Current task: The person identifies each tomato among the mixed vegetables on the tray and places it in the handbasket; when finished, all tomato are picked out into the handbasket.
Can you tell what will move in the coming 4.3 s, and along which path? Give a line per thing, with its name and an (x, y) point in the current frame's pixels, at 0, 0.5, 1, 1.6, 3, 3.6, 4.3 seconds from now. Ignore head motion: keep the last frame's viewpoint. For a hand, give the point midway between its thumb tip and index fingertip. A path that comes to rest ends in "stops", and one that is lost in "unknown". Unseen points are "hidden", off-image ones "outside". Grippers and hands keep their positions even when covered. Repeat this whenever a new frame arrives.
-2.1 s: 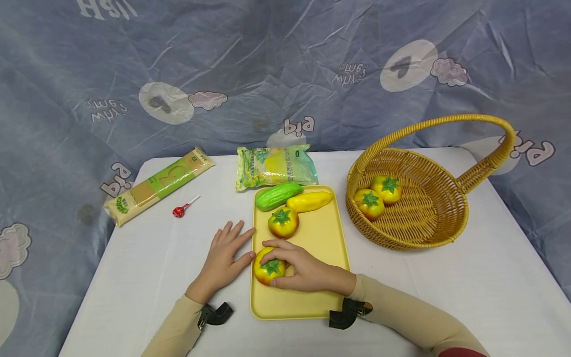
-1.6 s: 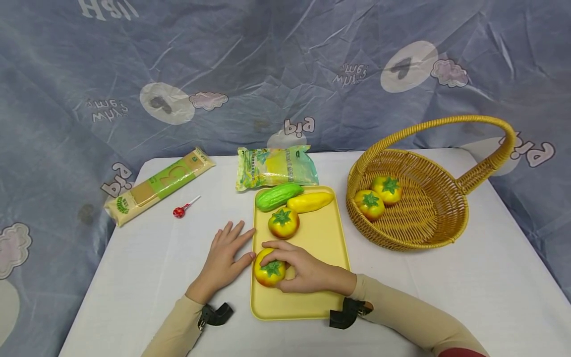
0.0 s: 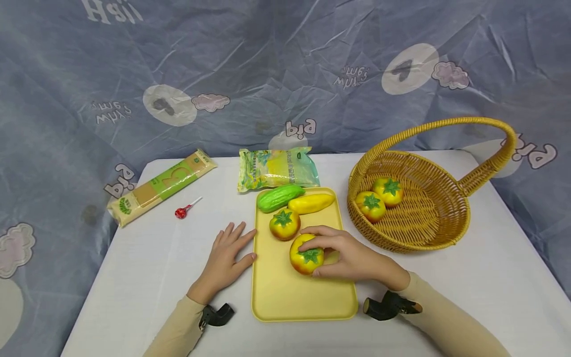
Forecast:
yellow-red tomato: (307, 254) (338, 237) (375, 212) (404, 201) (409, 206) (403, 206) (402, 207)
right hand: (312, 264) (344, 246) (383, 216) (412, 201) (412, 203) (406, 203) (407, 205)

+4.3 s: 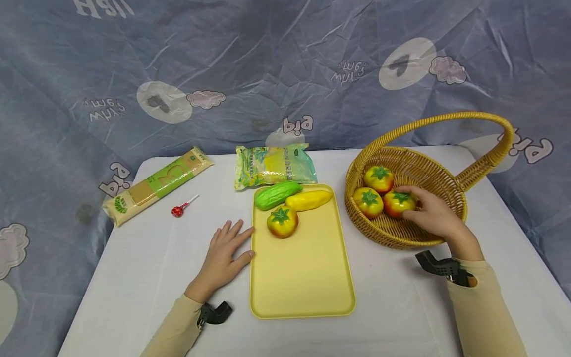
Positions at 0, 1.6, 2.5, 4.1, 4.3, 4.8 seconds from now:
right hand: (405, 202) (403, 200) (404, 201) (410, 192) (411, 190) (392, 199)

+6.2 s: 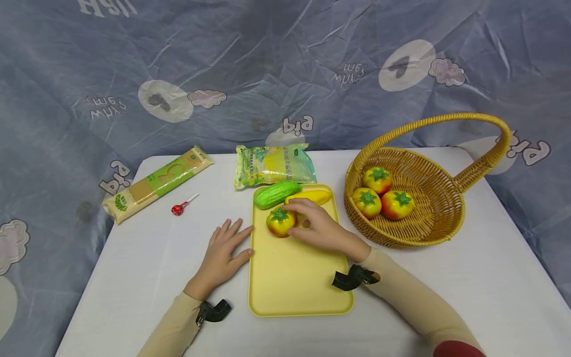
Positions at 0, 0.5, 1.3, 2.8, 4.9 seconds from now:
yellow-red tomato: (282, 221) (280, 224) (283, 230) (282, 234) (287, 235)
right hand: (291, 219) (286, 225) (287, 236) (282, 239) (288, 241)

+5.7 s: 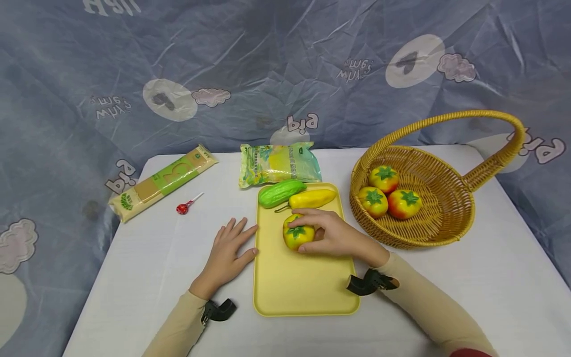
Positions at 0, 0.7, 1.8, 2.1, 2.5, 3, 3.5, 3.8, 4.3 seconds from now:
yellow-red tomato: (299, 232) (340, 222) (400, 211) (403, 218) (402, 218) (401, 219) (399, 221) stops
right hand: (299, 239) (342, 230) (404, 211) (408, 215) (405, 217) (404, 223) (403, 220) (404, 220) (409, 225)

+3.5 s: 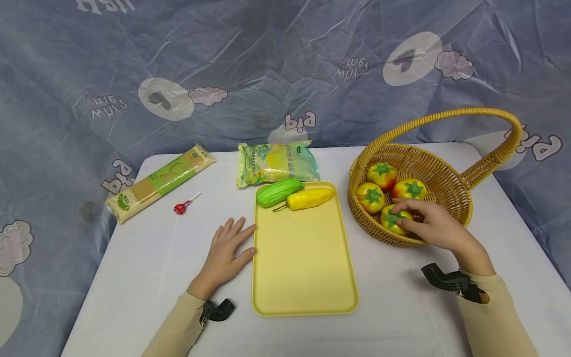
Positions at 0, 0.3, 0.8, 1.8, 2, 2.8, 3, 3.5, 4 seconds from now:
right hand: (401, 219) (402, 219) (407, 223) (408, 217) (409, 217) (414, 217) (413, 218) (411, 220) (410, 223)

